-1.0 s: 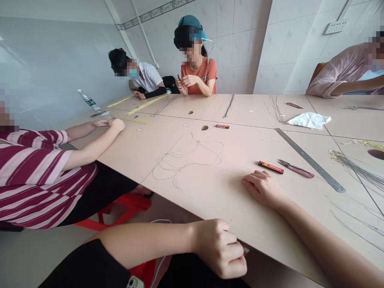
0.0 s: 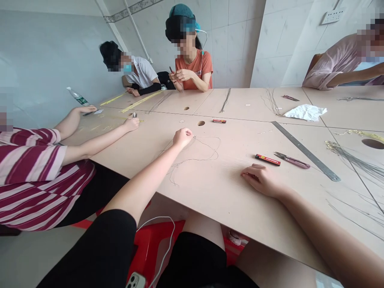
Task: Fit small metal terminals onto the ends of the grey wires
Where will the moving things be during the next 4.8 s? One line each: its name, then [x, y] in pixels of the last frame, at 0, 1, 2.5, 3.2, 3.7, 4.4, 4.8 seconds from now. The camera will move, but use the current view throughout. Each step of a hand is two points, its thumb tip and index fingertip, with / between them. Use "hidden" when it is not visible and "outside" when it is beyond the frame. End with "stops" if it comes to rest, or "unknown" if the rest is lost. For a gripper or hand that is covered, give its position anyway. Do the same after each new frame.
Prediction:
thin grey wire: [196, 141] [197, 138] [207, 157] stops
left hand: [192, 137]/[193, 137] [189, 128]/[195, 130] [254, 153]/[246, 151] [244, 153]/[247, 144] [247, 163]/[259, 156] [255, 164]/[252, 166] [254, 161]/[249, 166]
right hand: [245, 174]/[243, 179] [246, 174]/[242, 178] [253, 161]/[248, 164] [253, 160]/[255, 166] [252, 164]/[255, 170] [255, 160]/[259, 167] [256, 158]/[255, 163]

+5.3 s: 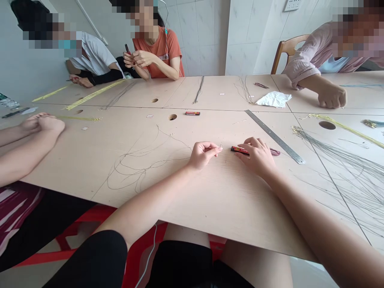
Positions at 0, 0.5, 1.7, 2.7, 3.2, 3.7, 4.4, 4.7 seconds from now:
thin grey wire: [178, 159] [181, 159] [187, 153] [187, 153] [187, 153] [185, 156] [186, 156] [187, 153]
left hand: [224, 148]/[218, 155] [229, 147]/[224, 156] [232, 150]/[225, 159] [232, 150]/[222, 159] [232, 150]/[222, 159] [226, 147]/[218, 156] [229, 152]/[224, 158] [224, 152]/[221, 150]

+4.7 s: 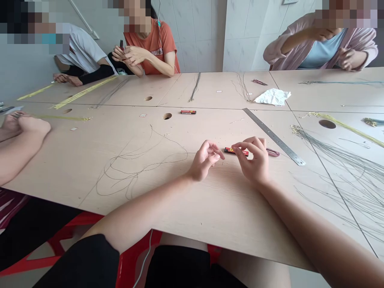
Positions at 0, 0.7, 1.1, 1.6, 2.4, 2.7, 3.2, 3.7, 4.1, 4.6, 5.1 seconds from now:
thin grey wire: [181, 156] [230, 146] [267, 136] hidden hidden hidden hidden hidden hidden hidden hidden
thin grey wire: [131, 170] [131, 170] [131, 170] [131, 170] [131, 170] [131, 170] [155, 142] [157, 142] [157, 142] [153, 146] [147, 151]
left hand: [220, 155]/[217, 152] [219, 160]/[220, 155] [218, 159]/[220, 155] [213, 152]/[212, 152] [153, 128]/[150, 130] [150, 138]/[149, 137] [147, 131]/[145, 129] [146, 136]/[146, 130] [149, 136]/[151, 135] [144, 131]/[146, 124] [145, 123]/[148, 115]

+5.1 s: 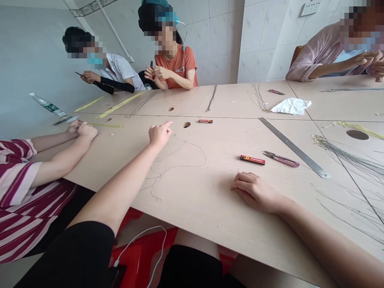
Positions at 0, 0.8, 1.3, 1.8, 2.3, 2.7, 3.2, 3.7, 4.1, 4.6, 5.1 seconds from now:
thin grey wire: [171, 154] [171, 156] [169, 157] [169, 157] [168, 157] [168, 158] [168, 159] [172, 156] [161, 159] [139, 163] [142, 162]
left hand: [169, 131]/[171, 123] [167, 130]/[170, 123] [165, 133]/[170, 126] [169, 131]/[172, 122] [169, 130]/[168, 114] [168, 134]/[172, 125] [176, 130]/[178, 127] [176, 138]/[177, 140] [180, 139]/[178, 139] [186, 144]/[185, 144] [186, 143]/[184, 145]
right hand: [238, 188]/[232, 192] [238, 189]/[232, 193] [238, 189]/[232, 193] [238, 189]/[232, 193] [238, 188]/[232, 193] [238, 189]/[233, 193] [239, 188]/[233, 193] [239, 189]/[233, 193] [216, 158]/[209, 157] [201, 150]/[192, 148] [198, 151]/[195, 154]

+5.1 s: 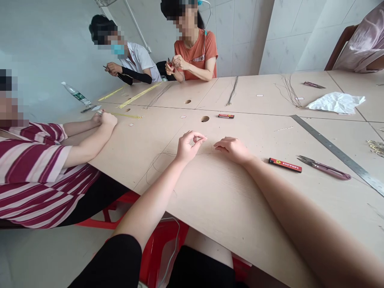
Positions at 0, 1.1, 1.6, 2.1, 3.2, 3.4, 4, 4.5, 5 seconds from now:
thin grey wire: [169, 158] [167, 158] [179, 164] [181, 164] [203, 163] [202, 161] [200, 159] stops
left hand: [206, 138]/[204, 139] [209, 141]/[203, 141] [178, 124]/[175, 128] [196, 117]/[185, 118] [264, 155]/[258, 153] [265, 155]/[259, 153] [262, 151]/[255, 152] [260, 154]/[259, 160] [276, 170]/[279, 154]
right hand: [218, 147]/[214, 150] [211, 153]/[212, 159] [212, 151]/[212, 156] [222, 136]/[220, 137] [273, 175]/[268, 170] [269, 174]/[266, 168] [270, 171]/[266, 175] [276, 166]/[291, 178] [274, 167]/[280, 178]

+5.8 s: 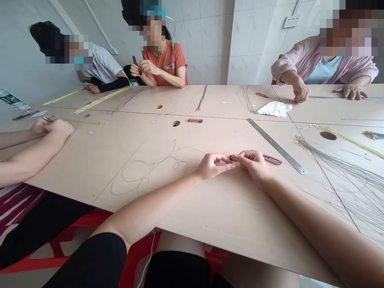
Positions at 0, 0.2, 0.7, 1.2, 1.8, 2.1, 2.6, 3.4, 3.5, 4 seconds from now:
red and black lighter: [233, 158] [233, 158] [233, 158] [233, 158] [233, 158] [233, 158] [233, 158] [239, 148] [239, 151] [245, 156]
left hand: [235, 166]/[231, 166] [232, 161]/[223, 167] [233, 171]/[232, 151] [232, 164]/[229, 166] [229, 159]/[225, 162] [229, 159]/[225, 163] [225, 153]/[220, 157] [224, 150]/[218, 154] [224, 151]/[219, 155] [227, 154]/[223, 158]
right hand: [233, 155]/[238, 165] [232, 156]/[238, 165] [230, 158]/[238, 168] [229, 156]/[237, 167] [231, 155]/[230, 164] [230, 156]/[229, 163] [238, 154]/[233, 152] [239, 149]/[235, 152] [241, 147]/[237, 156] [243, 147]/[242, 164]

